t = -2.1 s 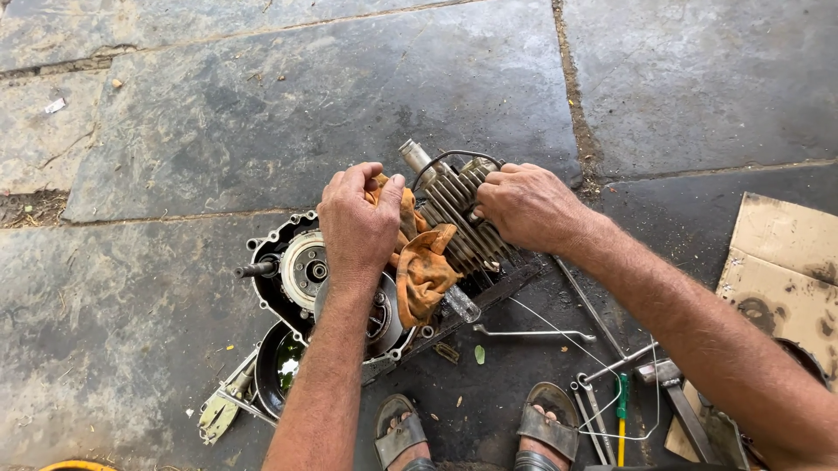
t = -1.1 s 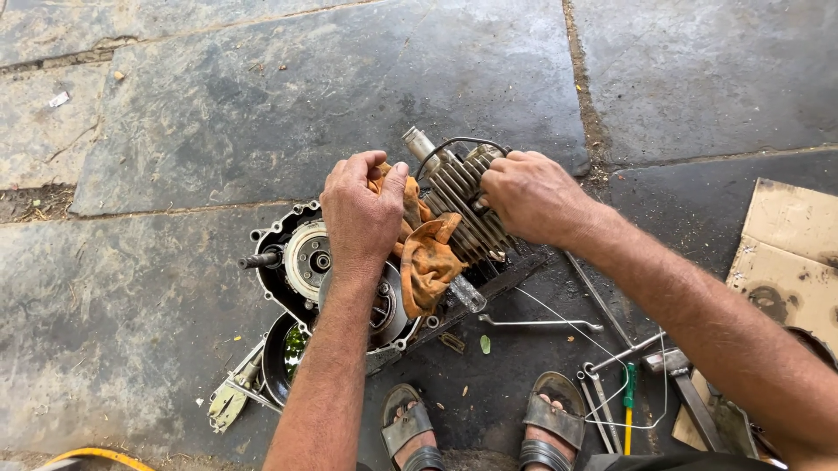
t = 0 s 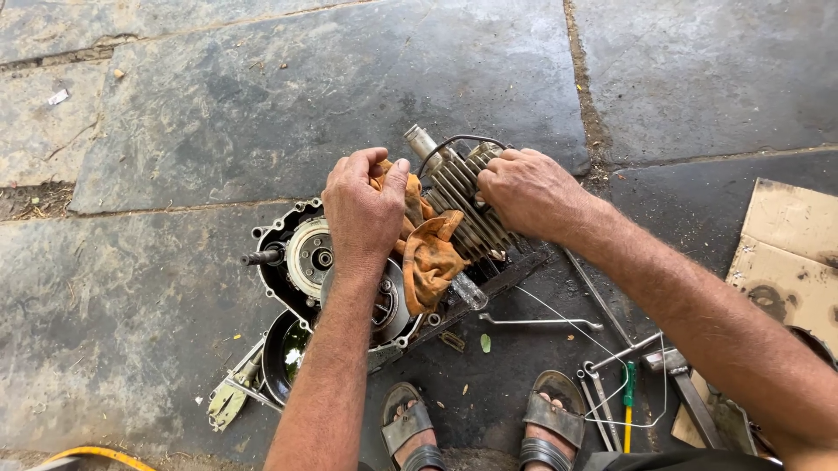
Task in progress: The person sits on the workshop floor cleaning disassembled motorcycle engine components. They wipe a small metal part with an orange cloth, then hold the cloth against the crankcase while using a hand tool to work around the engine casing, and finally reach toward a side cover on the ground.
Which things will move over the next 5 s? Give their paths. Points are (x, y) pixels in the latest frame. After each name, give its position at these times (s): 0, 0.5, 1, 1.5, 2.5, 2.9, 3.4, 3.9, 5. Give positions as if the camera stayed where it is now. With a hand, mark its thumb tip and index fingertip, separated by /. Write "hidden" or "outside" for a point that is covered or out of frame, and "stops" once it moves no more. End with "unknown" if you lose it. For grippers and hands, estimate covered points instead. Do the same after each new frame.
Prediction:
orange cloth: (422, 243) (423, 243) (423, 243) (422, 240) (417, 234) (339, 144) (271, 215) (253, 277) (343, 231)
flat dark metal scraper blade: (462, 285) (462, 285) (462, 285) (462, 285) (462, 285) (462, 285) (495, 281) (534, 344) (493, 314)
left hand: (401, 164)/(385, 158) (402, 164)/(385, 157) (401, 161)/(384, 155) (398, 161)/(380, 155) (381, 146)/(358, 135) (290, 77)/(313, 81) (161, 151)/(200, 157) (171, 237)/(189, 222) (395, 259)/(366, 209)
right hand: (488, 195)/(499, 191) (482, 200)/(504, 194) (486, 197)/(500, 194) (482, 203)/(493, 190) (421, 210)/(435, 209) (354, 157)/(318, 148) (502, 322)/(501, 275) (525, 374)/(547, 360) (492, 323)/(495, 313)

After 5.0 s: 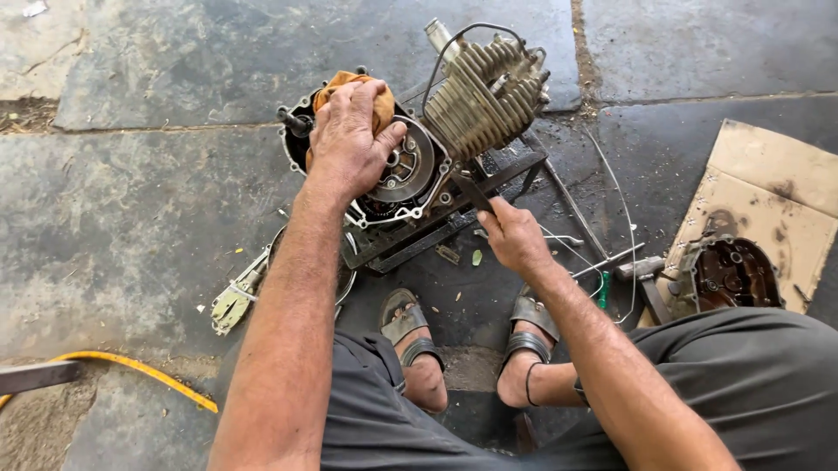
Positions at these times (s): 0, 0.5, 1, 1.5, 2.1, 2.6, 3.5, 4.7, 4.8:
flat dark metal scraper blade: (482, 204) (472, 202) (458, 259) (433, 241) (433, 236) (435, 238) (437, 239) (428, 237) (427, 236)
right hand: (479, 217)/(481, 211) (471, 214)/(483, 229) (453, 278)/(460, 284) (435, 258)/(440, 260) (437, 253)/(444, 256) (439, 248)/(440, 239) (439, 254)/(446, 257) (426, 254)/(427, 253) (427, 252)/(427, 246)

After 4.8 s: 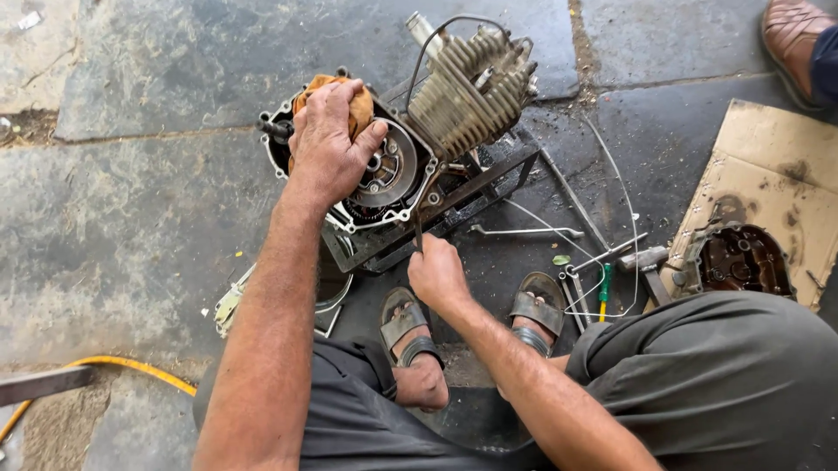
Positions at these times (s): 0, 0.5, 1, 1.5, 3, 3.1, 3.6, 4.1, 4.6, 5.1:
flat dark metal scraper blade: (419, 235) (454, 222) (452, 211) (445, 247) (435, 192) (438, 189) (447, 197) (442, 193) (439, 192) (448, 190)
left hand: (386, 127)/(355, 84) (386, 132)/(358, 86) (388, 129)/(355, 82) (387, 124)/(356, 80) (373, 120)/(351, 80) (370, 120)/(351, 77) stops
right hand: (420, 252)/(420, 246) (453, 238)/(446, 241) (444, 229)/(444, 241) (440, 207)/(442, 175) (438, 200)/(438, 178) (443, 209)/(433, 180) (441, 206)/(439, 175) (444, 205)/(440, 175) (448, 200)/(442, 175) (448, 203)/(447, 182)

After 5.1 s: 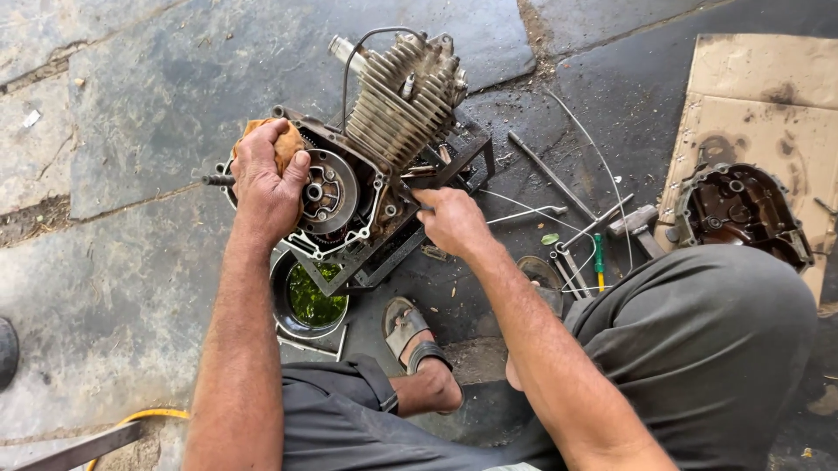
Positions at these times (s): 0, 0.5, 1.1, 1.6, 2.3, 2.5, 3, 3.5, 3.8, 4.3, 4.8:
flat dark metal scraper blade: (419, 201) (421, 206) (414, 229) (405, 252) (404, 255) (420, 233) (421, 237) (417, 254) (410, 243) (416, 260) (390, 254)
left hand: (307, 155)/(283, 123) (309, 158)/(284, 125) (313, 159)/(288, 129) (316, 159)/(290, 128) (314, 161)/(289, 129) (316, 164)/(289, 131) stops
right hand: (421, 215)/(418, 193) (432, 214)/(418, 203) (412, 233)/(413, 239) (412, 267)/(414, 267) (417, 269)/(418, 267) (424, 242)/(426, 247) (422, 251)/(424, 261) (426, 264)/(426, 262) (423, 255)/(424, 250) (417, 262)/(417, 269) (393, 265)/(395, 249)

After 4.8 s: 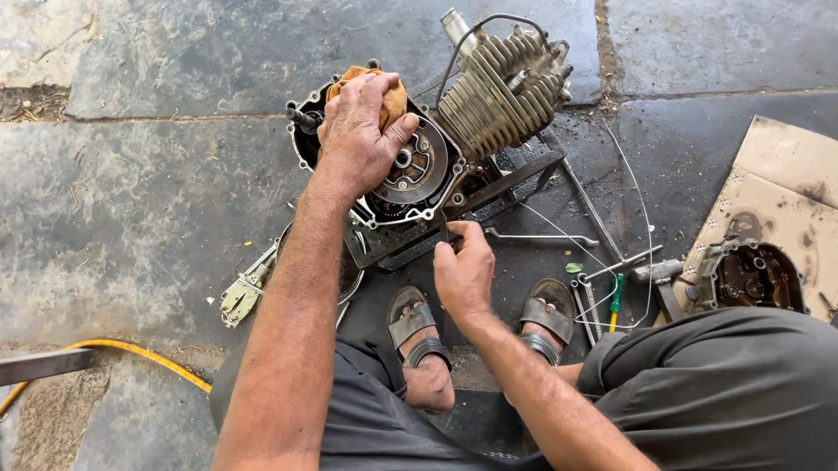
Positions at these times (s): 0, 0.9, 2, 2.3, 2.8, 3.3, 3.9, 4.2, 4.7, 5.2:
flat dark metal scraper blade: (445, 230) (441, 241) (472, 220) (463, 217) (461, 228) (460, 215) (464, 217) (459, 222) (501, 202) (473, 218)
right hand: (447, 241)/(450, 227) (437, 247)/(445, 221) (473, 227)/(479, 237) (467, 221)/(469, 236) (473, 231)/(469, 240) (462, 227)/(468, 235) (463, 223)/(476, 236) (458, 229)/(469, 237) (501, 211)/(498, 220) (474, 229)/(478, 234)

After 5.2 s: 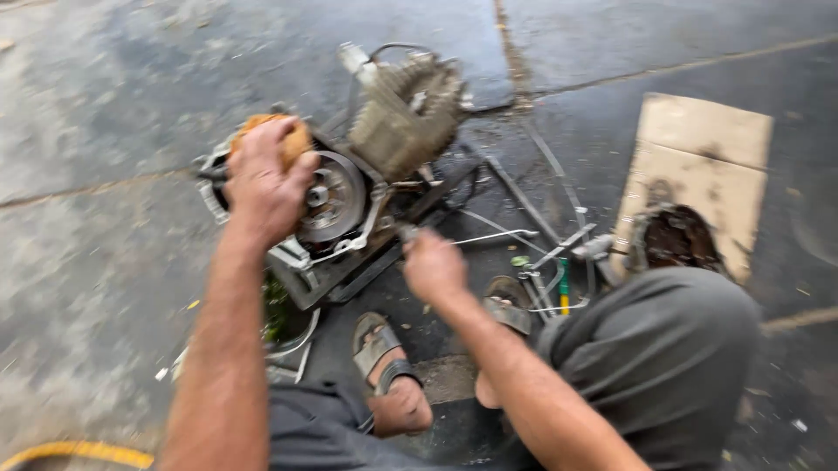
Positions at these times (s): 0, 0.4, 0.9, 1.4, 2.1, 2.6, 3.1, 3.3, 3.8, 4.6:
orange cloth: (276, 141) (275, 142) (255, 150) (260, 151) (271, 145) (300, 147) (291, 147) (292, 145) stops
flat dark metal scraper blade: (407, 234) (451, 204) (449, 228) (464, 144) (445, 196) (447, 196) (446, 199) (435, 177) (429, 186) (411, 175)
left hand: (313, 161)/(292, 123) (320, 165)/(275, 116) (347, 185)/(309, 132) (352, 201)/(320, 136) (352, 200)/(320, 134) (346, 192)/(306, 124) stops
right hand: (409, 244)/(414, 248) (443, 215)/(447, 221) (447, 226)/(433, 207) (491, 151)/(472, 131) (458, 214)/(458, 194) (464, 214)/(459, 192) (476, 214)/(456, 197) (454, 204)/(447, 192) (447, 215)/(437, 211) (435, 192)/(425, 186)

